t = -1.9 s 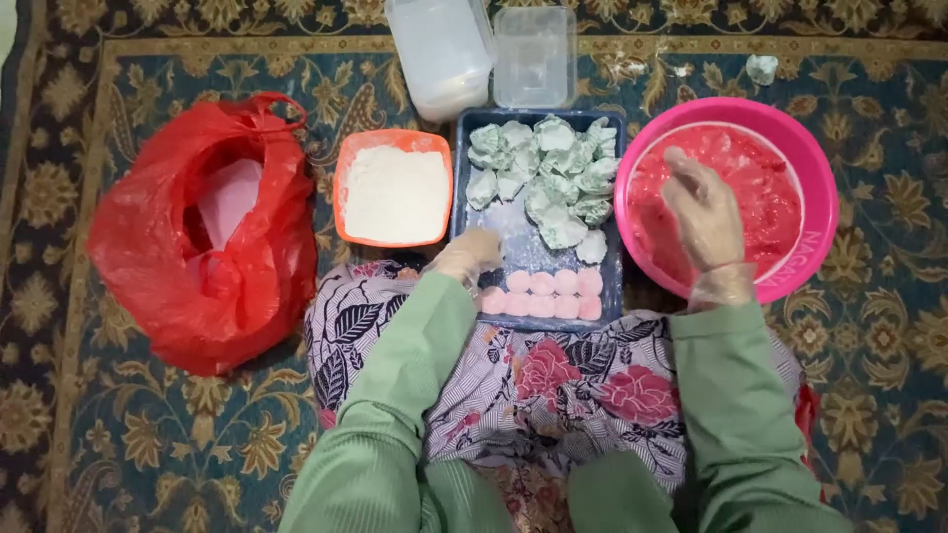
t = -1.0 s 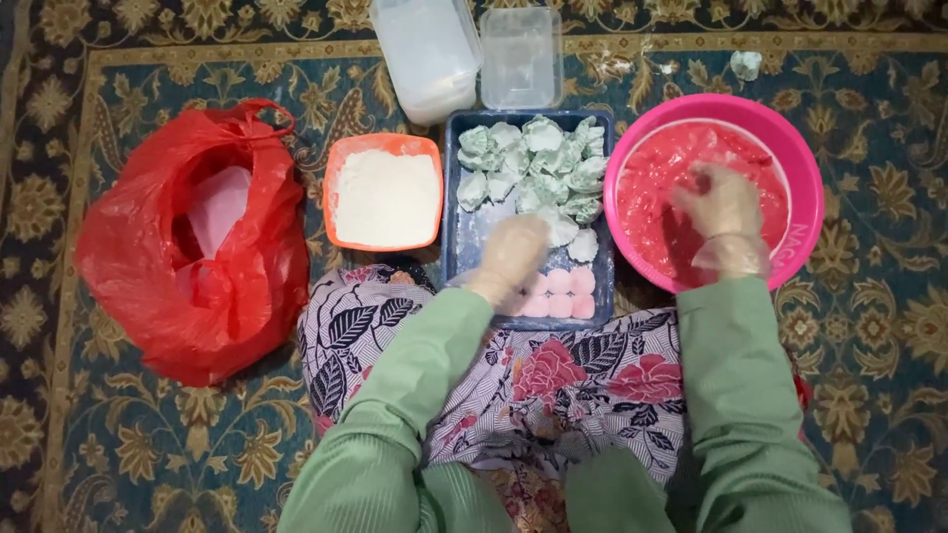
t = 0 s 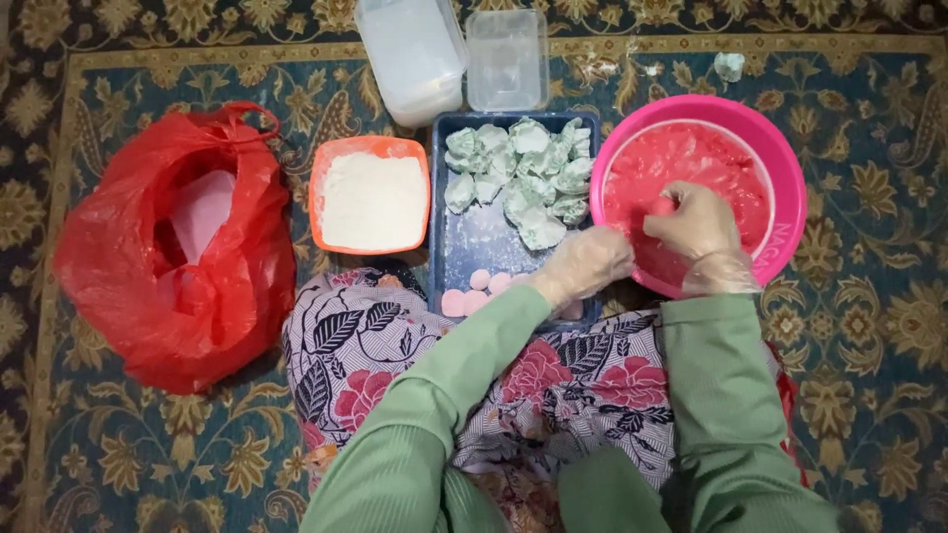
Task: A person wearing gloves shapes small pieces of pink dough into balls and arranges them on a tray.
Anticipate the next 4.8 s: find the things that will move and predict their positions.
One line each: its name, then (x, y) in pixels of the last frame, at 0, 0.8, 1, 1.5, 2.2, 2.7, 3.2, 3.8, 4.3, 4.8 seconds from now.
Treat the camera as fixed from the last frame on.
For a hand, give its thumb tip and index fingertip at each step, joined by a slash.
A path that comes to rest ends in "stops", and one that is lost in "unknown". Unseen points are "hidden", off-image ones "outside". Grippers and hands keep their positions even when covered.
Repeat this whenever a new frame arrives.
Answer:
small piece of reddish-pink dough: (662, 206) (633, 159) (627, 158) (583, 122) (519, 215) (523, 207) (523, 205) (517, 215) (461, 170) (496, 197)
left hand: (628, 270)/(627, 260) (642, 165)/(636, 158) (635, 159)/(632, 153) (573, 115)/(579, 116) (524, 212)/(532, 217) (509, 200)/(524, 196) (494, 189)/(514, 191) (524, 214)/(529, 217) (438, 164)/(459, 162) (490, 190)/(503, 188)
right hand: (649, 223)/(663, 212) (646, 187)/(632, 168) (632, 194)/(620, 206) (630, 179)/(679, 124) (526, 227)/(525, 206) (533, 210)/(536, 194) (548, 206)/(548, 192) (520, 231)/(524, 216) (685, 165)/(711, 146) (632, 193)/(649, 158)

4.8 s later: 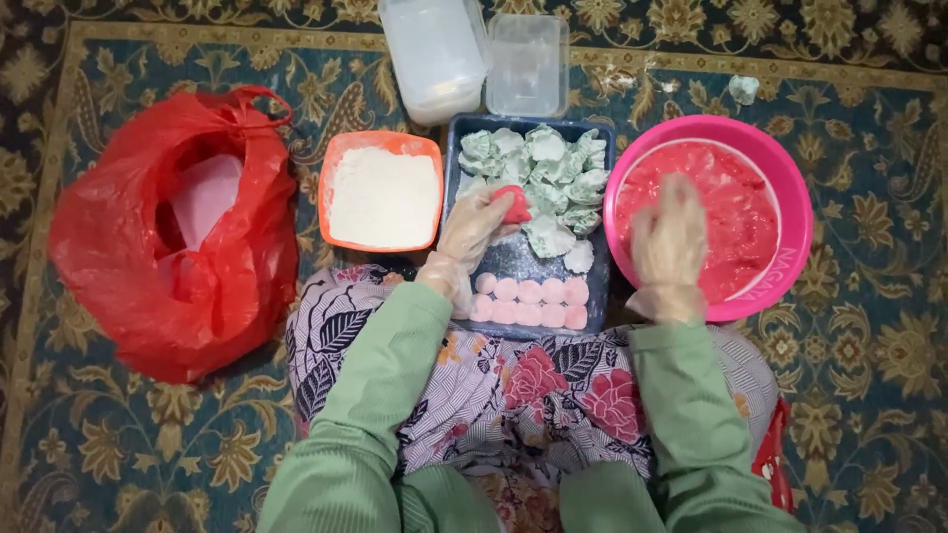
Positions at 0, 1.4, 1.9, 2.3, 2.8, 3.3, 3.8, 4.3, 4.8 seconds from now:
small piece of reddish-pink dough: (511, 204) (553, 204) (540, 216) (547, 235) (559, 218) (535, 210) (539, 216) (546, 220) (549, 206)
left hand: (506, 196)/(518, 195) (501, 188)/(523, 198) (526, 206)/(542, 201) (543, 245)/(553, 206) (532, 216)/(551, 217) (517, 203)/(537, 203) (539, 221)/(551, 210) (547, 225)/(549, 222) (515, 200)/(523, 195)
right hand: (648, 210)/(668, 176) (604, 198)/(593, 187) (562, 215)/(581, 181) (551, 234)/(551, 226) (601, 201)/(595, 191) (564, 223)/(558, 208) (542, 233)/(544, 212) (550, 231)/(550, 214) (587, 212)/(584, 202)

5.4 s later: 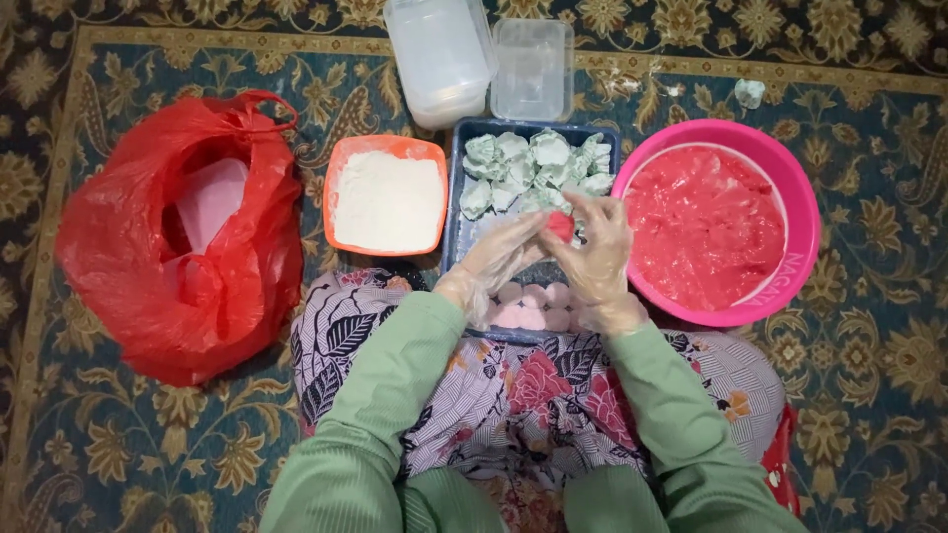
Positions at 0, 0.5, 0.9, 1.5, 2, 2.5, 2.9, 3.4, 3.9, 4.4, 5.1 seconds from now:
small piece of reddish-pink dough: (560, 227) (550, 223) (562, 206) (564, 224) (558, 228) (573, 210) (559, 224) (553, 232) (569, 210) (572, 214) (562, 227)
left hand: (537, 215)/(559, 214) (547, 220)/(550, 220) (516, 192)/(525, 191) (540, 215)/(559, 212) (556, 225)/(558, 227) (524, 195)/(533, 197) (531, 201)/(558, 211) (554, 230)/(557, 225) (531, 199)/(539, 199) (531, 207)/(559, 210) (555, 222)/(564, 224)
right hand: (546, 233)/(570, 195) (554, 234)/(554, 218) (594, 215)/(592, 203) (553, 235)/(578, 197) (558, 239)/(563, 222) (614, 209)/(611, 198) (564, 232)/(562, 212) (551, 248)/(556, 214) (611, 213)/(610, 203) (596, 211)/(600, 191) (567, 235)/(569, 222)

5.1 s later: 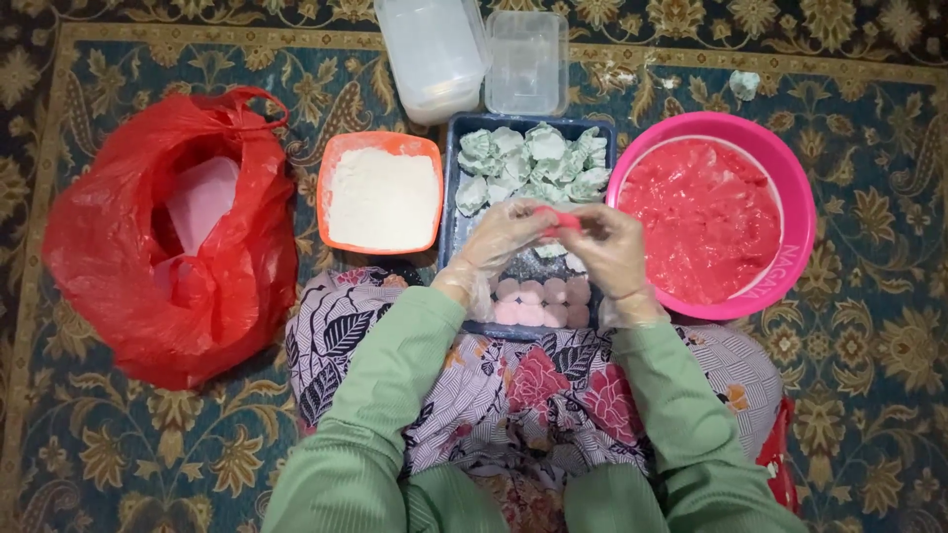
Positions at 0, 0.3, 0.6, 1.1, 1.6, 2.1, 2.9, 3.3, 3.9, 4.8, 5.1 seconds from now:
small piece of reddish-pink dough: (557, 221) (564, 207) (571, 195) (546, 215) (553, 217) (564, 199) (544, 226) (552, 222) (543, 211) (559, 216) (557, 208)
left hand: (550, 215)/(559, 217) (527, 192)/(533, 192) (514, 188)/(524, 186) (530, 202)/(546, 200) (545, 213)/(549, 211) (520, 192)/(530, 190) (544, 229)/(549, 226) (517, 214)/(524, 211) (514, 210)/(538, 207) (527, 207)/(536, 207) (509, 201)/(537, 205)
right hand: (562, 229)/(564, 215) (597, 212)/(594, 202) (622, 193)/(609, 184) (556, 229)/(553, 204) (559, 222)/(562, 209) (610, 205)/(610, 180) (547, 239)/(549, 223) (587, 227)/(580, 216) (543, 243)/(538, 210) (600, 217)/(593, 206) (602, 215)/(616, 181)

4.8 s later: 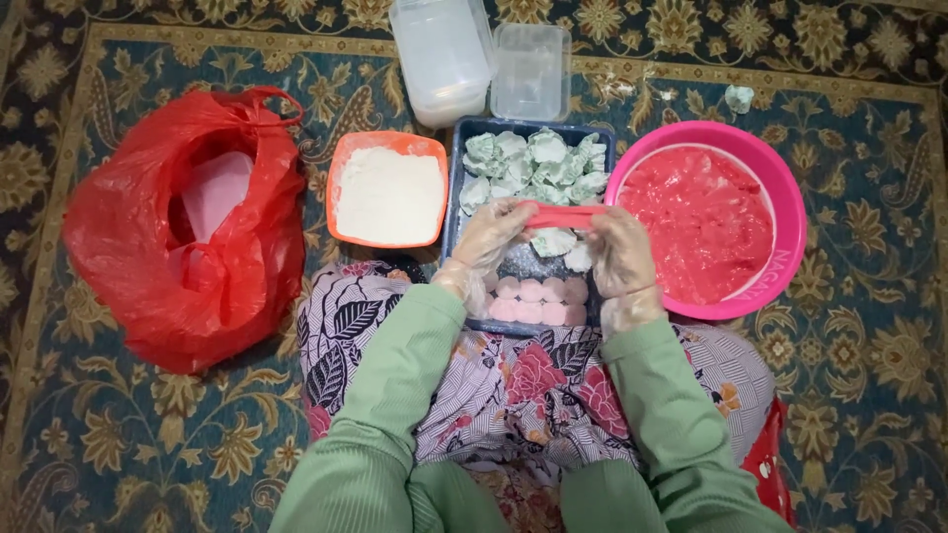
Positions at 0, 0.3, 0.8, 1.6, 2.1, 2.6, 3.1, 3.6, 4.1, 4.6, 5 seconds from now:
small piece of reddish-pink dough: (560, 216) (558, 207) (548, 228) (550, 227) (555, 221) (562, 212) (543, 211) (538, 226) (541, 213) (550, 215) (540, 224)
left hand: (530, 207)/(539, 208) (513, 199)/(540, 205) (533, 220)/(549, 220) (542, 219)/(547, 222) (532, 207)/(535, 210) (520, 200)/(527, 201) (531, 212)/(547, 214) (544, 228)/(550, 228) (522, 200)/(531, 202) (523, 205)/(546, 208) (537, 223)/(543, 220)
right hand: (600, 218)/(593, 207) (602, 214)/(615, 182) (536, 252)/(560, 197) (555, 237)/(558, 224) (576, 226)/(577, 216) (593, 213)/(595, 206) (527, 247)/(526, 225) (539, 243)/(544, 219) (572, 227)/(567, 215) (571, 225)/(568, 205) (568, 221)/(576, 198)

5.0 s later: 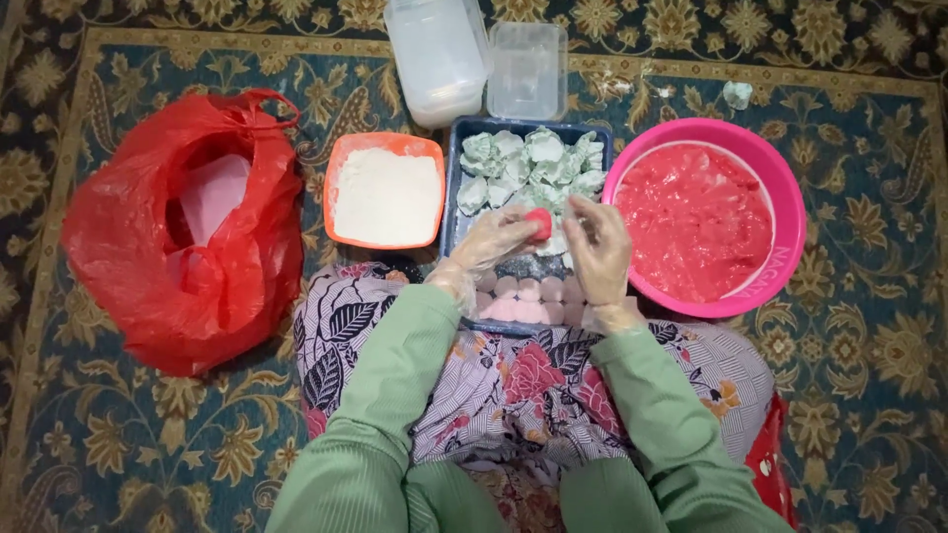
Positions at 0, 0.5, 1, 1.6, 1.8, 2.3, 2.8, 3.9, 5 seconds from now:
small piece of reddish-pink dough: (538, 224) (543, 232) (552, 221) (551, 210) (543, 212) (542, 223) (553, 204) (545, 229) (559, 215)
left hand: (535, 223)/(541, 219) (540, 232)/(552, 224) (536, 213)/(545, 213) (516, 204)/(541, 208) (529, 213)/(547, 212) (541, 221)/(545, 218) (518, 193)/(523, 190) (539, 228)/(547, 221) (526, 205)/(539, 207)
right hand: (566, 221)/(573, 197) (550, 235)/(548, 219) (576, 219)/(575, 208) (577, 216)/(577, 198) (536, 242)/(535, 220) (541, 239)/(546, 215) (586, 210)/(584, 198) (551, 232)/(550, 218) (590, 216)/(593, 205)

